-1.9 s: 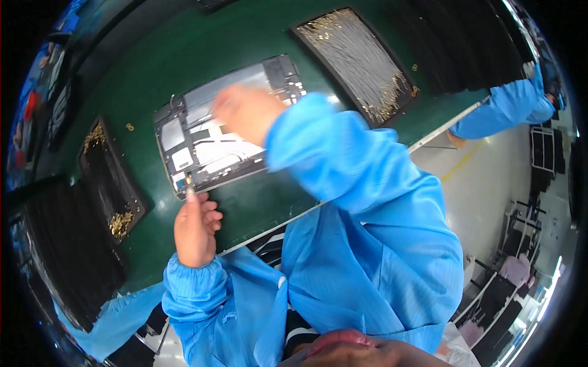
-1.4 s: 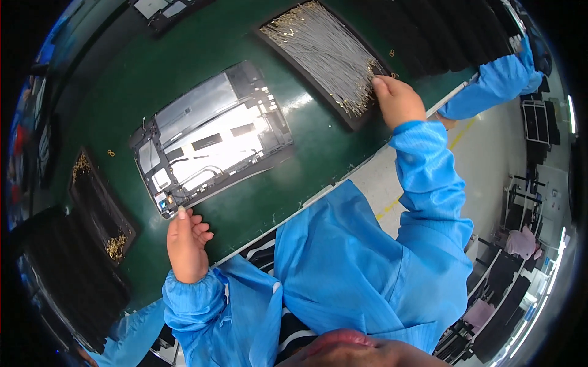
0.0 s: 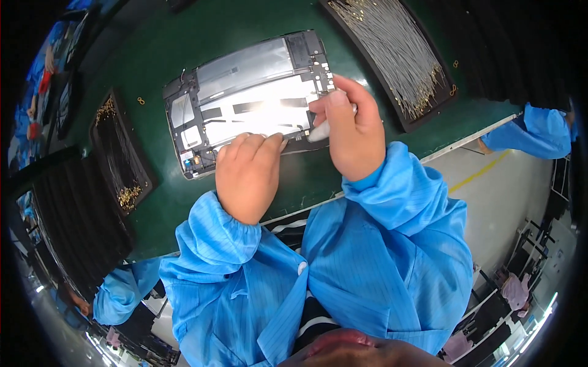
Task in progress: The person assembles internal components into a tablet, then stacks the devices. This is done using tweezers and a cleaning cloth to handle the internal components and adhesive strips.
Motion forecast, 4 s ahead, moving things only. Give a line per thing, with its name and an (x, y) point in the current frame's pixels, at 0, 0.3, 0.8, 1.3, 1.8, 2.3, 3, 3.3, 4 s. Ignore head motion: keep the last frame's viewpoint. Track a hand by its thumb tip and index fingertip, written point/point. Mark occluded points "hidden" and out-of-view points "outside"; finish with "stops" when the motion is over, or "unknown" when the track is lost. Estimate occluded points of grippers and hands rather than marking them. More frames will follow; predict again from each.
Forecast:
open tablet chassis on foam pad: (250, 103) (250, 103) (250, 103) (256, 105) outside stops
open tablet chassis on foam pad: hidden hidden hidden hidden (160, 6) (139, 19) (240, 121) stops
white-wrapped tweezers: (323, 128) (313, 129) (344, 144) (371, 158) outside (308, 120) (282, 190) (283, 189) hidden
left hand: (278, 151)/(277, 139) (277, 151)/(277, 139) (269, 158)/(271, 145) (176, 137)/(173, 135) (163, 23)/(171, 36) (119, 45)/(127, 48) (124, 154)/(118, 153) (138, 132)/(136, 129) (257, 231)/(257, 217)
right hand: (326, 98)/(325, 88) (323, 111)/(322, 91) (272, 147)/(269, 136) (334, 113)/(330, 127) outside (286, 117)/(289, 116) (268, 199)/(264, 183) (268, 197)/(264, 181) (264, 220)/(267, 222)

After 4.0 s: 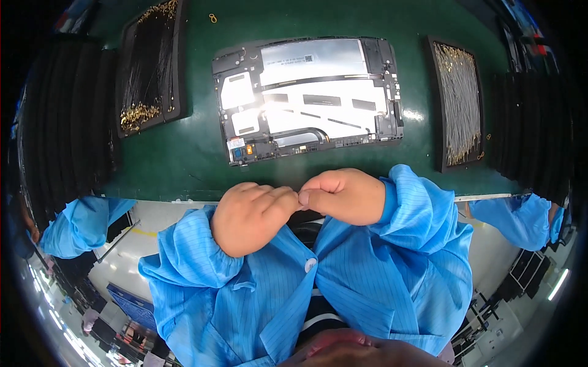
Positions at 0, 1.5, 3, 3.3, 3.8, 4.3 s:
thin black cable with gold ends: (298, 196) (238, 162) (250, 116) (251, 113) hidden hidden
thin gray cable with gold ends: hidden hidden hidden hidden (470, 142) (355, 177)
left hand: (286, 210)/(295, 195) (225, 159)/(235, 166) (242, 130)/(254, 143) (248, 127)/(256, 136) (273, 159)/(264, 143) (334, 174)/(351, 163)
right hand: (304, 201)/(298, 204) (308, 116)/(308, 99) (456, 145)/(460, 140) (462, 142)/(465, 136) (468, 151)/(466, 145) (367, 177)/(353, 179)

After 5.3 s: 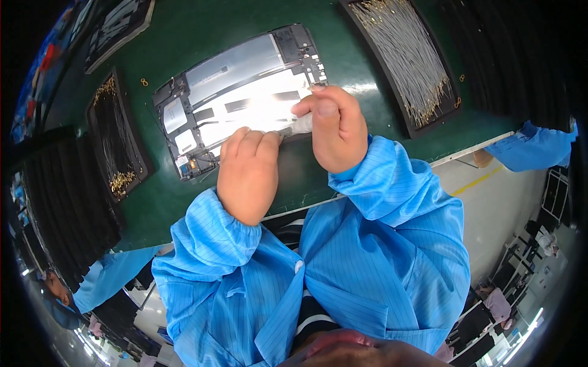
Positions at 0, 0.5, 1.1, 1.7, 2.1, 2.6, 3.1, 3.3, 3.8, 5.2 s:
open tablet chassis on foam pad: (241, 101) (241, 101) (237, 24) (189, 6) (163, 0) hidden hidden hidden hidden hidden
open tablet chassis on foam pad: hidden hidden outside outside outside (229, 84) (279, 113) stops
white-wrapped tweezers: (303, 125) (316, 100) (330, 72) outside outside (253, 201) (262, 220) (259, 211) hidden (278, 163)
thin black cable with gold ends: hidden hidden hidden hidden hidden hidden hidden hidden (170, 116) (255, 170)
left hand: (269, 154)/(274, 135) (251, 148)/(255, 130) (160, 131)/(151, 125) (189, 137)/(180, 132) (192, 136)/(184, 133) (191, 149)/(199, 130) (156, 98)/(161, 96) (135, 99)/(126, 95) (167, 125)/(167, 115) (253, 177)/(253, 168)
right hand: (319, 108)/(314, 89) (278, 106)/(278, 87) (293, 16)/(290, 36) outside outside (230, 212)/(232, 201) (252, 234)/(252, 224) (245, 228)/(246, 214) (226, 202)/(228, 196) (287, 144)/(285, 123)

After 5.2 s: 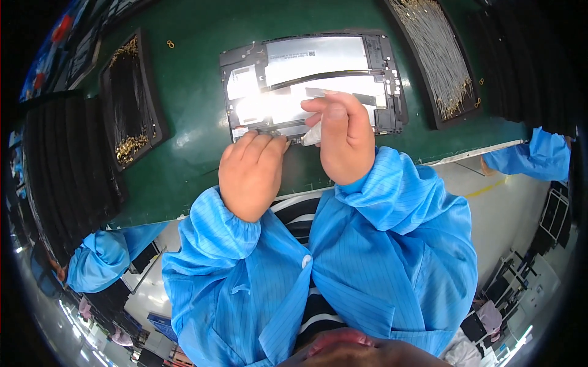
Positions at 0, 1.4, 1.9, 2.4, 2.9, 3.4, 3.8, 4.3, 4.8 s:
white-wrapped tweezers: (314, 134) (337, 120) (311, 93) (312, 65) hidden hidden hidden hidden hidden
thin black cable with gold ends: (287, 140) (242, 151) (270, 146) (260, 132) (268, 102) (269, 78) stops
thin gray cable with gold ends: hidden hidden hidden hidden hidden (460, 102) (331, 171) hidden hidden
left hand: (280, 151)/(282, 140) (217, 141)/(226, 144) (269, 158)/(278, 162) (260, 153)/(270, 161) (257, 151)/(265, 154) (272, 153)/(276, 154) (308, 169)/(317, 149) (255, 118)/(251, 116) (270, 129)/(269, 122)
right hand: (327, 114)/(324, 95) (357, 91)/(342, 81) (292, 97)/(286, 83) (294, 71)/(294, 69) (452, 95)/(451, 96) (465, 111)/(459, 113) (347, 168)/(341, 165) (377, 131)/(388, 105) (389, 116)/(397, 93)

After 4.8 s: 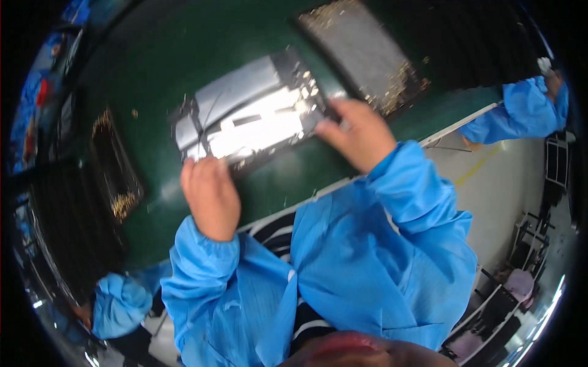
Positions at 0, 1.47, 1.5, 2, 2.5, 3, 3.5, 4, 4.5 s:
open tablet chassis on foam pad: outside outside outside outside outside outside outside (160, 90) (240, 119)
white-wrapped tweezers: hidden (300, 130) (300, 130) (297, 127) (346, 141) (220, 45) outside hidden hidden
left hand: (222, 167)/(220, 162) (277, 154)/(276, 144) (277, 154)/(277, 144) (243, 150)/(241, 138) (158, 158)/(165, 156) (169, 144)/(178, 150) (188, 145)/(181, 148) (156, 140)/(164, 125) (121, 155)/(119, 158)
right hand: (324, 128)/(332, 104) (313, 116)/(308, 102) (312, 116)/(308, 102) (289, 109)/(290, 102) (317, 95)/(322, 120) (183, 23)/(204, 27) outside (209, 200)/(219, 210) (237, 222)/(248, 219)

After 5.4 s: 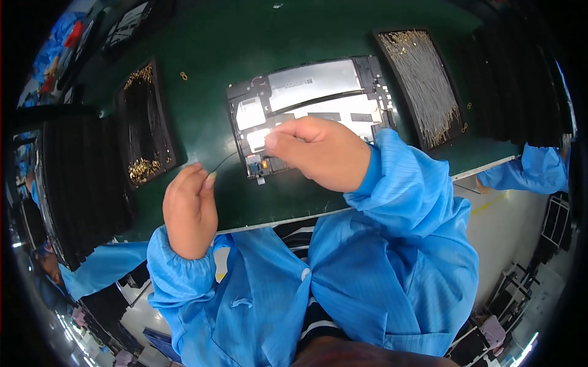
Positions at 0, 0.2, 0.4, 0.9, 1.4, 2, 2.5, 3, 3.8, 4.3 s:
white-wrapped tweezers: hidden (336, 213) (342, 196) (322, 153) (313, 156) (316, 149) (316, 149) (281, 129) (346, 177) (391, 213)
thin black cable with gold ends: (231, 154) (287, 183) (294, 172) (297, 164) (296, 164) (269, 175) (289, 169) (283, 165) (244, 151) hidden
thin gray cable with gold ends: hidden hidden hidden hidden hidden hidden hidden hidden (452, 121) (358, 230)
left hand: (207, 179)/(202, 171) (274, 192)/(273, 181) (286, 182)/(288, 171) (288, 174)/(290, 164) (285, 176)/(289, 162) (241, 184)/(254, 183) (287, 180)/(291, 173) (285, 176)/(291, 175) (237, 180)/(250, 182) (329, 222)/(335, 205)
right hand: (273, 142)/(270, 136) (299, 181)/(293, 182) (317, 164)/(309, 163) (338, 136)/(330, 119) (318, 148)/(314, 134) (323, 125)/(318, 114) (317, 111)/(310, 97) (271, 147)/(274, 140) (452, 124)/(455, 122) (369, 233)/(369, 223)

